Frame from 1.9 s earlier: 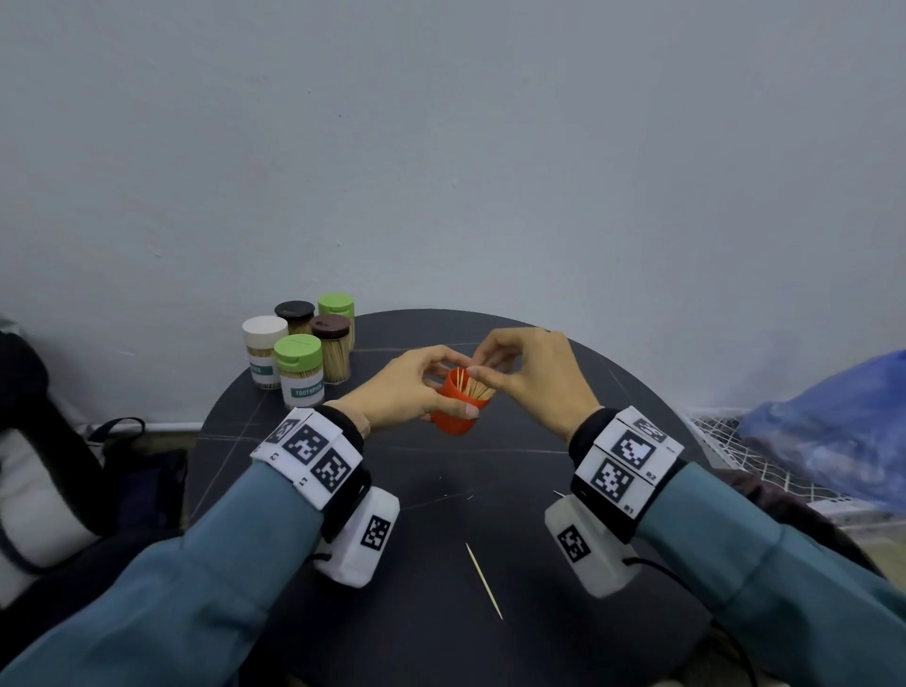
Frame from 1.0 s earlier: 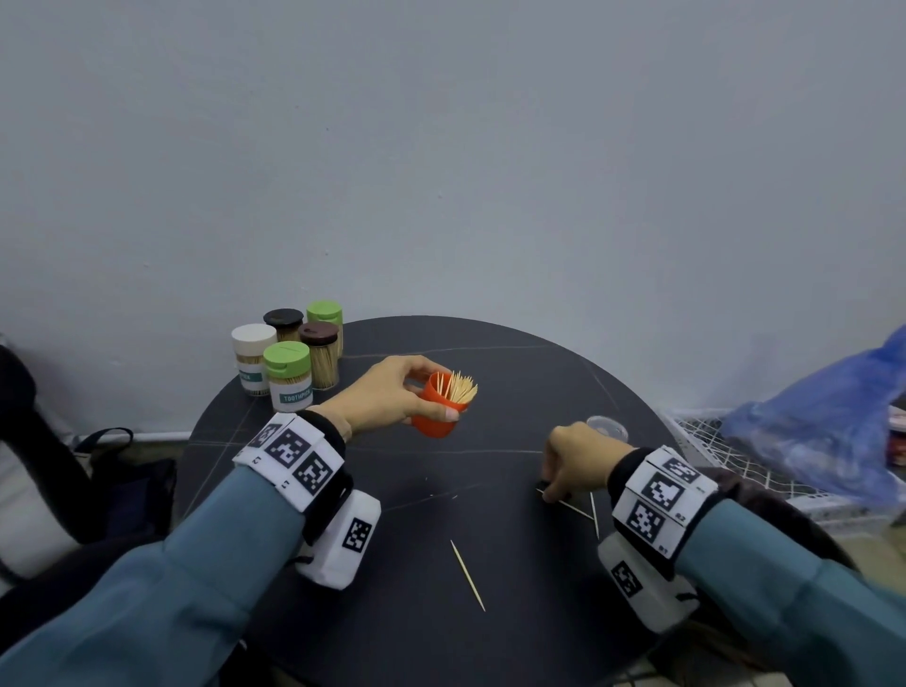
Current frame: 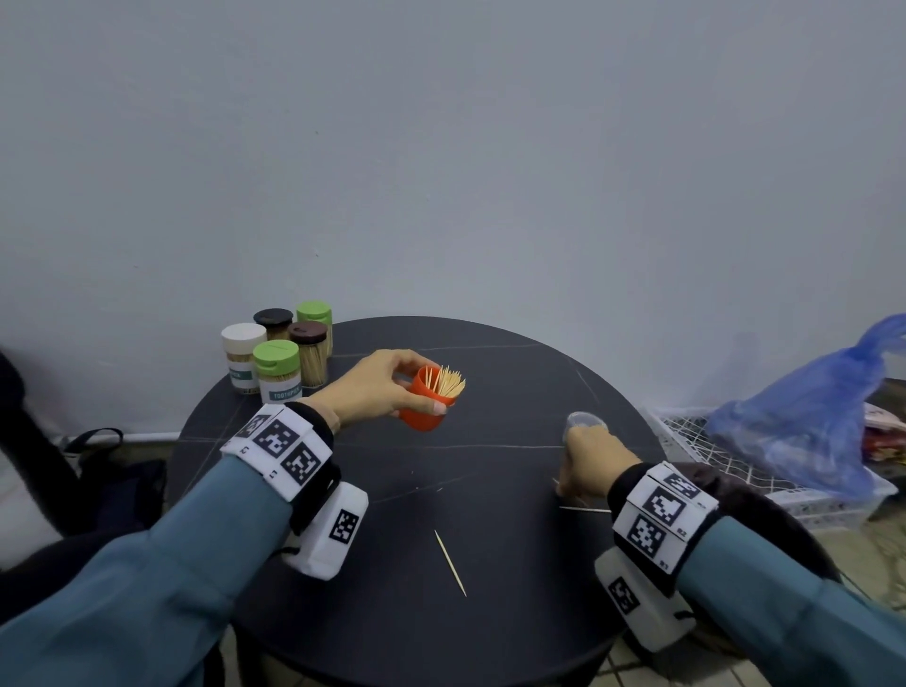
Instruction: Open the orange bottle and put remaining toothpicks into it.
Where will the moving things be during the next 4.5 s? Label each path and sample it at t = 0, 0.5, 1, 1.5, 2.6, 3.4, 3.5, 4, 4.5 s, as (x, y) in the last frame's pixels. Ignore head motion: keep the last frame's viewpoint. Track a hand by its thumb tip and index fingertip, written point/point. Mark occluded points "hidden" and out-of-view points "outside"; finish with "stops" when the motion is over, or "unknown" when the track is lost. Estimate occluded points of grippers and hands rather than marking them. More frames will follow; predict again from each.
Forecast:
orange toothpick bottle: (428, 401) (416, 404) (395, 404) (357, 413) (334, 417) (329, 422) (330, 421) (338, 419) (343, 423)
small bunch of toothpicks: (582, 509) (579, 514) (472, 524) (456, 530) (447, 525) (372, 349) (354, 352) (351, 385) hidden
left hand: (445, 405)/(442, 365) (431, 407)/(430, 370) (411, 408)/(408, 368) (373, 419)/(368, 375) (350, 423)/(346, 376) (345, 426)/(342, 385) (346, 425)/(343, 385) (356, 420)/(351, 384) (364, 419)/(364, 383)
right hand: (558, 481)/(567, 461) (557, 490)/(564, 479) (450, 525)/(461, 508) (437, 520)/(443, 509) (424, 507)/(429, 486) (371, 326)/(376, 324) (357, 324)/(366, 323) (356, 360)/(352, 362) (331, 368)/(320, 357)

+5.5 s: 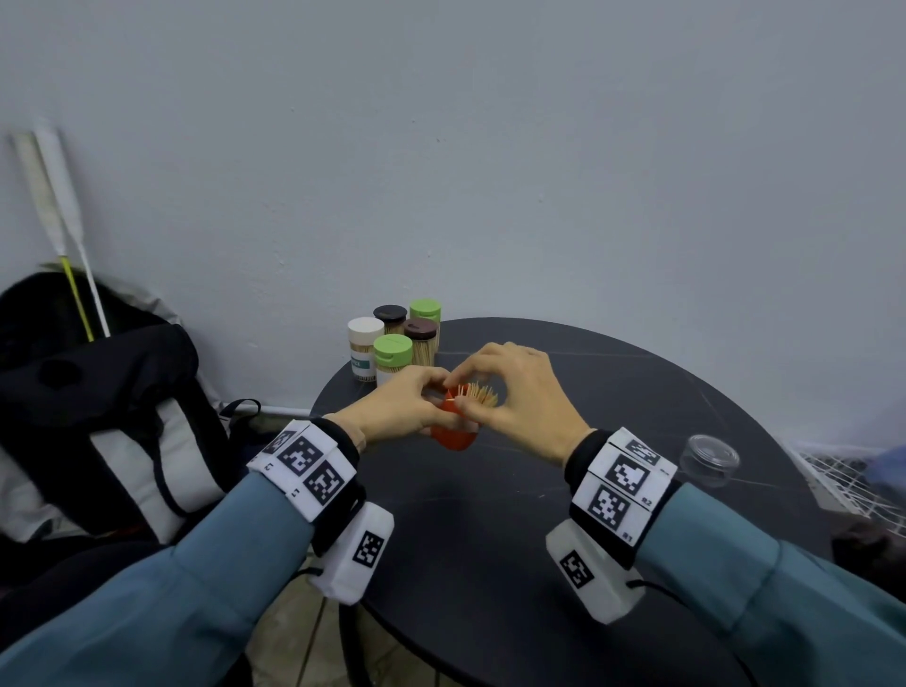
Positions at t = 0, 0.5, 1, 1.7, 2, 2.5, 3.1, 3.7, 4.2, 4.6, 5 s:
orange toothpick bottle: (457, 421) (462, 419) (476, 416) (482, 414) (503, 410) (547, 409) (489, 393) (479, 398) (471, 406) (466, 399) (456, 391)
clear plastic lid: (708, 460) (708, 460) (708, 460) (708, 460) (700, 457) (689, 452) (528, 360) (493, 362) (486, 370) (484, 364) (473, 357)
left hand: (473, 424)/(472, 399) (479, 421)/(476, 385) (494, 421)/(489, 384) (500, 418)/(492, 382) (524, 415)/(515, 377) (564, 416)/(553, 376) (504, 396)/(498, 358) (498, 400)/(496, 367) (493, 408)/(490, 379) (491, 398)/(484, 369) (482, 389)/(470, 352)
right hand: (450, 393)/(444, 382) (473, 352)/(473, 358) (494, 367)/(499, 373) (499, 365)/(497, 376) (583, 386)/(578, 370) (674, 457)/(667, 432) (528, 347)/(528, 338) (490, 358)/(495, 341) (481, 372)/(477, 346) (474, 368)/(475, 343) (461, 359)/(464, 341)

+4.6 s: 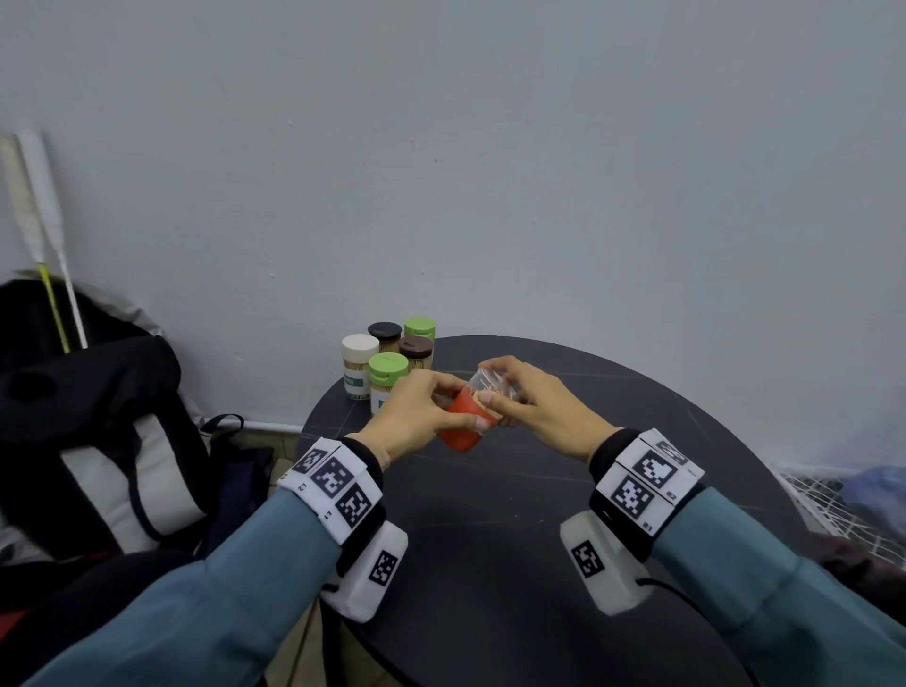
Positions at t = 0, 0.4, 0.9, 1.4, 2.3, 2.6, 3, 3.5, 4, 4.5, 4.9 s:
orange toothpick bottle: (466, 422) (456, 413) (352, 370) (337, 370) (590, 418) (596, 414) (586, 406) stops
clear plastic lid: (488, 388) (476, 381) (358, 340) (344, 340) (595, 392) stops
green-lidded labeled jar: (388, 380) (388, 380) (389, 384) (385, 387) (597, 370) stops
white-lidded labeled jar: (358, 365) (358, 365) (358, 365) (358, 365) (358, 365) (358, 365) (358, 365) (358, 365) (364, 362) (440, 371) (537, 389)
brown-lidded toothpick jar: (418, 353) (418, 353) (418, 353) (418, 353) (418, 353) (418, 353) (418, 353) (418, 353) (412, 367) (515, 357) (560, 361)
left hand: (491, 421)/(483, 390) (481, 412)/(468, 373) (370, 364)/(347, 334) (364, 367)/(340, 336) (596, 427)/(578, 393) (597, 424)/(581, 391) (565, 420)/(555, 381) (393, 344)/(397, 323) (376, 368)/(359, 338) (459, 378)/(446, 345) (547, 399)/(528, 366)
right hand: (475, 391)/(474, 365) (461, 381)/(463, 362) (392, 388)/(413, 354) (373, 383)/(410, 361) (593, 386)/(601, 362) (585, 386)/(591, 365) (603, 364)/(597, 343) (439, 372)/(451, 336) (400, 366)/(427, 338) (511, 355)/(523, 327) (557, 365)/(558, 337)

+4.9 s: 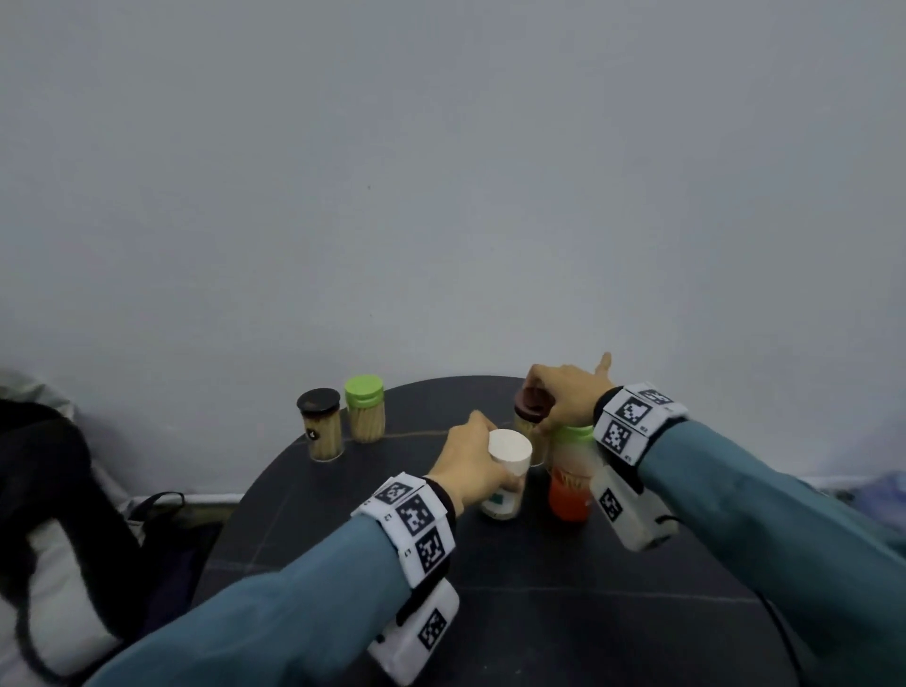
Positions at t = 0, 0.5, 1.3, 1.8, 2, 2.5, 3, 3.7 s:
white-lidded labeled jar: (505, 473) (525, 471) stops
black-lidded toothpick jar: (321, 424) (321, 424) (321, 427) (325, 427) (331, 439) (442, 462) (476, 464) (477, 471)
slim green-lidded toothpick jar: (365, 408) (365, 408) (365, 408) (368, 412) (388, 418) (478, 413) (486, 411) (482, 417)
left hand: (520, 477)/(495, 432) (533, 489)/(510, 435) (328, 409)/(333, 382) (328, 426)/(326, 389) (340, 438)/(336, 401) (454, 465)/(447, 420) (487, 468)/(473, 423) (419, 507)/(420, 467)
right hand: (530, 426)/(529, 387) (544, 439)/(520, 394) (399, 400)/(390, 363) (362, 415)/(364, 380) (384, 421)/(387, 382) (476, 415)/(465, 380) (492, 431)/(474, 399) (447, 431)/(438, 398)

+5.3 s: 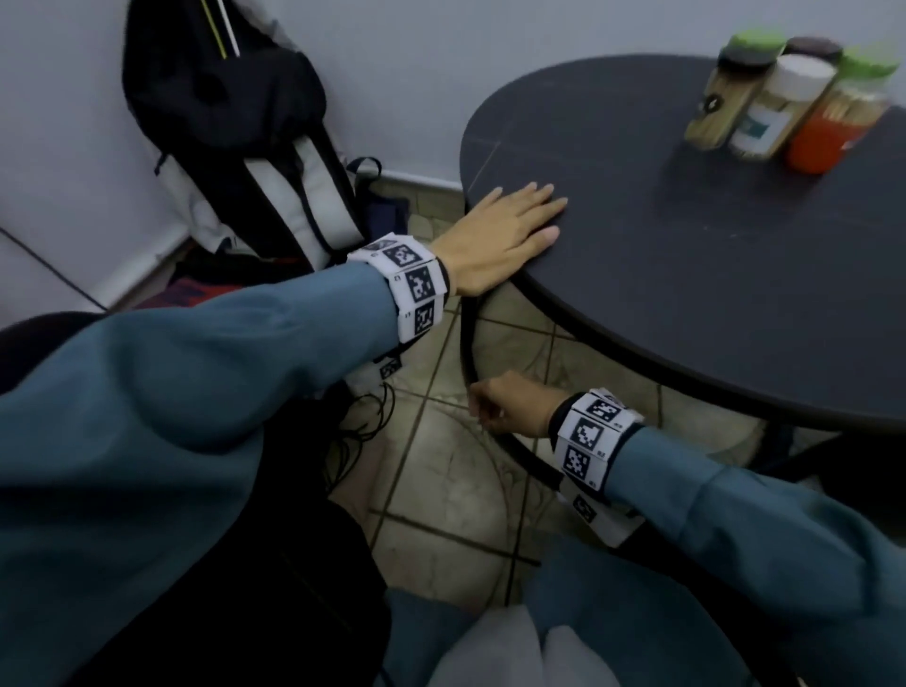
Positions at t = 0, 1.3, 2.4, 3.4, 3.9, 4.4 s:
single wooden toothpick: hidden hidden (440, 371) outside outside outside
left hand: (546, 229)/(555, 196) (529, 220)/(551, 203) (538, 259)/(558, 241) (895, 259)/outside outside outside
right hand: (488, 417)/(477, 411) (483, 453)/(477, 451) (441, 369)/(442, 368) outside outside outside

